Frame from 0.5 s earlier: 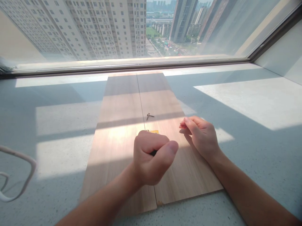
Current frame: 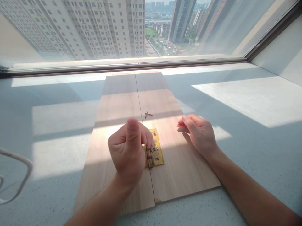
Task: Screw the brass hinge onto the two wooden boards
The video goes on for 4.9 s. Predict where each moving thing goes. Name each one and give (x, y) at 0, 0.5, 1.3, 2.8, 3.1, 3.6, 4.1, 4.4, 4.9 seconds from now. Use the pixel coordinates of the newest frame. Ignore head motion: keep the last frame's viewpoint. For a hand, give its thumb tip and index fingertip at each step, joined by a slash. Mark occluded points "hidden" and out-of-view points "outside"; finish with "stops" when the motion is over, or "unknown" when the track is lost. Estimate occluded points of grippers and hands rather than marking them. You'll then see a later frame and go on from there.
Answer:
black-handled screwdriver: (146, 147) (142, 145) hidden (147, 134) hidden hidden hidden (147, 152) (149, 146)
left hand: (131, 118)/(144, 147) (157, 129)/(143, 152) (132, 117)/(143, 145) (170, 126)/(150, 147) (156, 132)/(154, 149) (145, 136)/(160, 148) (156, 134)/(149, 159) (163, 135)/(148, 156) (161, 127)/(140, 145)

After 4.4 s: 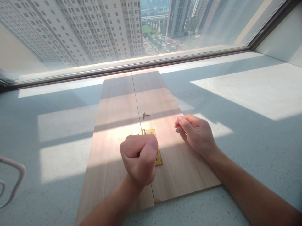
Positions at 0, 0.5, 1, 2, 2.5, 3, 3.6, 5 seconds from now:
black-handled screwdriver: (139, 154) (140, 149) (142, 144) (137, 138) hidden hidden (134, 146) (135, 144)
left hand: (154, 138)/(141, 159) (150, 131)/(133, 148) (129, 128)/(151, 147) (139, 120)/(140, 140) (140, 128)/(142, 155) (146, 128)/(134, 149) (140, 127)/(134, 156) (156, 136)/(134, 149)

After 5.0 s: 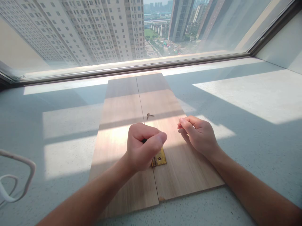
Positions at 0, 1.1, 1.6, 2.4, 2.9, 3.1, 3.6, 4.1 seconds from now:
black-handled screwdriver: (144, 141) (144, 146) (145, 145) (148, 138) (149, 138) (151, 137) hidden hidden
left hand: (165, 133)/(142, 146) (151, 127)/(151, 154) (160, 131)/(146, 150) (170, 134)/(145, 145) (154, 127)/(153, 140) (148, 125)/(156, 130) (146, 137)/(149, 154) (146, 130)/(145, 150)

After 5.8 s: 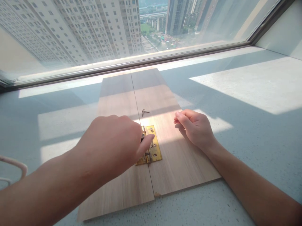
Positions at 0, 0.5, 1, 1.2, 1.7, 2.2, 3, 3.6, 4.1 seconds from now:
black-handled screwdriver: (142, 139) (145, 139) (138, 136) (139, 135) (140, 135) (142, 135) hidden hidden (139, 109)
left hand: (154, 135)/(126, 153) (145, 146)/(127, 148) (150, 138)/(126, 148) (148, 139)/(124, 147) (134, 142)/(135, 150) (149, 135)/(130, 146) (132, 140)/(128, 147) (134, 134)/(126, 143) (147, 110)/(143, 111)

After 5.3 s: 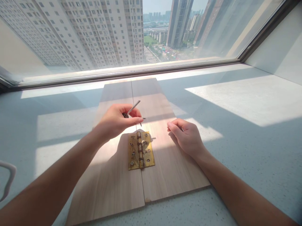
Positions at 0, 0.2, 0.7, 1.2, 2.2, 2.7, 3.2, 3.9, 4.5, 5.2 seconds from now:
black-handled screwdriver: (127, 114) (133, 136) (137, 147) (140, 147) (140, 146) (141, 147) (142, 148) (139, 145) (147, 148) (147, 151)
left hand: (143, 121)/(139, 122) (146, 139)/(146, 143) (145, 148)/(147, 151) (147, 148)/(148, 151) (148, 145)/(141, 148) (148, 148)/(144, 150) (153, 150)/(145, 150) (152, 150)/(150, 145) (151, 149)/(141, 156) (149, 149)/(140, 155)

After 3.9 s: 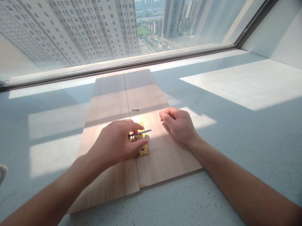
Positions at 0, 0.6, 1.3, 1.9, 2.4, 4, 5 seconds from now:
black-handled screwdriver: (133, 136) (141, 138) (141, 141) (142, 140) (124, 131) (144, 131) (163, 127)
left hand: (145, 139)/(143, 136) (145, 139)/(135, 146) (142, 139)/(133, 145) (139, 140)/(134, 146) (128, 135)/(132, 124) (84, 108)/(101, 106) (21, 103)/(74, 91)
right hand: (161, 113)/(163, 122) (161, 112)/(163, 121) (161, 113)/(162, 122) (161, 112)/(163, 122) (156, 120)/(156, 120) (153, 135)/(145, 117) (165, 129)/(170, 110)

